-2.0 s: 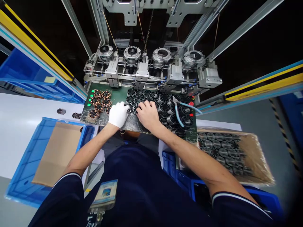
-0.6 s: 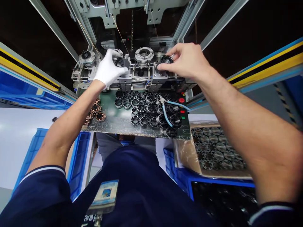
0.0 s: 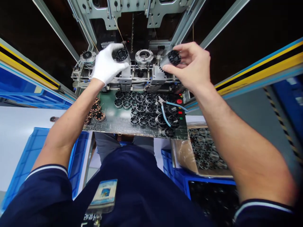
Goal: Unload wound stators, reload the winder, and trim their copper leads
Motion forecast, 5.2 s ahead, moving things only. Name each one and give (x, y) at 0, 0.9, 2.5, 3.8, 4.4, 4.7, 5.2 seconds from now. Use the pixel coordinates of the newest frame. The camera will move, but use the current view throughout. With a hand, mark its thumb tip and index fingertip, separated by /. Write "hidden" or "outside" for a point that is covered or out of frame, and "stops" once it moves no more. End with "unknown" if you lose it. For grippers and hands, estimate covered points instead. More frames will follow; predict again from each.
unwound steel stator with black end caps: (121, 55) (130, 112) hidden (148, 47) (143, 56) stops
unwound steel stator with black end caps: (172, 59) (161, 107) (183, 47) (177, 54) (173, 56) stops
left hand: (128, 69)/(124, 49) (135, 138)/(124, 94) unknown
right hand: (159, 70)/(169, 53) (151, 126)/(161, 94) (177, 58)/(180, 43) (171, 69)/(175, 52) (170, 73)/(173, 49) (169, 75)/(171, 50) (136, 64)/(137, 52)

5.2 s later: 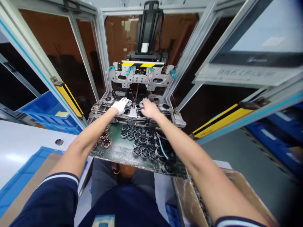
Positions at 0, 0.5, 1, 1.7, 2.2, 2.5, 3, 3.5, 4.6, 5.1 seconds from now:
copper-wound stator: (91, 145) (91, 145) (81, 150) (111, 180) (123, 205) (123, 205) (129, 198) (124, 189) (118, 197) (121, 207)
left hand: (126, 107)/(127, 99) (71, 141)/(73, 132) (89, 146)/(84, 144) (119, 189)/(120, 166) (134, 215)/(128, 196) (125, 203)/(127, 195) (135, 214)/(136, 192) (127, 188)/(128, 184) (124, 200)/(124, 191) (121, 201)/(122, 197)
right hand: (140, 108)/(142, 102) (166, 115)/(169, 106) (176, 158)/(180, 156) (173, 166)/(171, 159) (137, 219)/(134, 222) outside (136, 209)/(140, 226) (126, 205)/(131, 215) (130, 194)/(133, 191) (131, 199)/(123, 182)

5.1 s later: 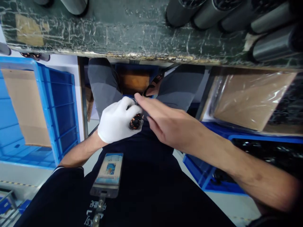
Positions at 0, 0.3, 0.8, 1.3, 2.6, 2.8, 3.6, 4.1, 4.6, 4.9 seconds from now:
copper-wound stator: (136, 122) (138, 130) (150, 119) (150, 129) (157, 133) (150, 125) (141, 9) stops
copper-wound stator: (76, 5) (76, 5) (76, 5) (76, 5) (76, 5) (76, 5) (76, 5) (112, 85) (123, 106) (131, 111)
left hand: (136, 117)/(137, 112) (144, 126)/(146, 120) (142, 131)/(139, 135) (154, 132)/(159, 122) (161, 133)/(158, 128) (153, 134)/(156, 119) (88, 26)/(57, 9) (135, 95)/(118, 75) (148, 128)/(138, 102) (159, 145)/(143, 100)
right hand: (154, 115)/(138, 95) (148, 121)/(153, 127) (154, 126)/(167, 133) (169, 139)/(167, 128) (167, 144)/(171, 146) (170, 126)/(175, 135) (147, 135)/(141, 128) (159, 95)/(139, 82) (155, 111)/(144, 98) (178, 143)/(163, 149)

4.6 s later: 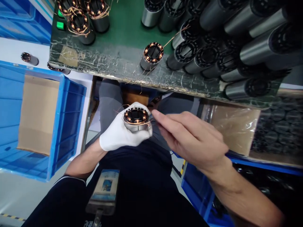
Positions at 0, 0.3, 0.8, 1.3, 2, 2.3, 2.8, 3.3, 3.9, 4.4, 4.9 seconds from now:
copper-wound stator: (136, 119) (145, 122) (151, 120) (146, 118) (140, 115) (141, 111) (151, 129) (148, 137) (139, 133) (145, 136) (150, 135)
left hand: (155, 138)/(148, 117) (166, 150)/(153, 116) (163, 135)/(153, 106) unknown
right hand: (161, 125)/(155, 114) (182, 145)/(172, 150) (163, 133)/(163, 139) (163, 121)/(166, 131) (146, 139)/(151, 141) (142, 133)/(152, 144) (149, 121)/(150, 122) (181, 114)/(173, 119) (168, 128)/(174, 123) (162, 134)/(150, 112) (163, 137)/(171, 148)

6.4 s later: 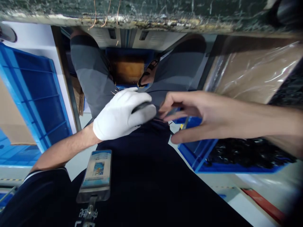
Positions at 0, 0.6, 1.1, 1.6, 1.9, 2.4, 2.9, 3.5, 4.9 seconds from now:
copper-wound stator: (143, 110) (63, 26) outside stops
copper-wound stator: outside outside outside (35, 11) (94, 78) (117, 88) (109, 77) (127, 86) (119, 106)
left hand: (147, 116)/(150, 111) (91, 34)/outside outside unknown
right hand: (161, 134)/(167, 123) (158, 106)/(155, 94) (151, 123)/(144, 117) (132, 98)/(111, 88) unknown

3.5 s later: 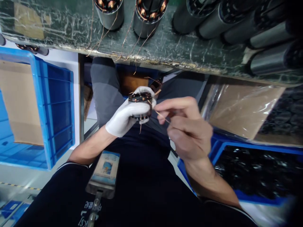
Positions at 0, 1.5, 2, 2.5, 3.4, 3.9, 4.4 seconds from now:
copper-wound stator: (141, 106) (131, 120) (140, 129) (143, 125) (156, 134) (158, 127) (67, 57)
left hand: (153, 107)/(153, 99) (141, 123)/(143, 114) (141, 123)/(143, 118) (137, 112)/(134, 143) (160, 137)/(157, 133) (159, 132)/(158, 124) (91, 76)/(73, 42)
right hand: (162, 126)/(167, 139) (153, 121)/(149, 120) (148, 123)/(140, 119) (154, 134)/(163, 142) (162, 136)/(172, 144) (166, 140)/(179, 145) (164, 131)/(158, 120)

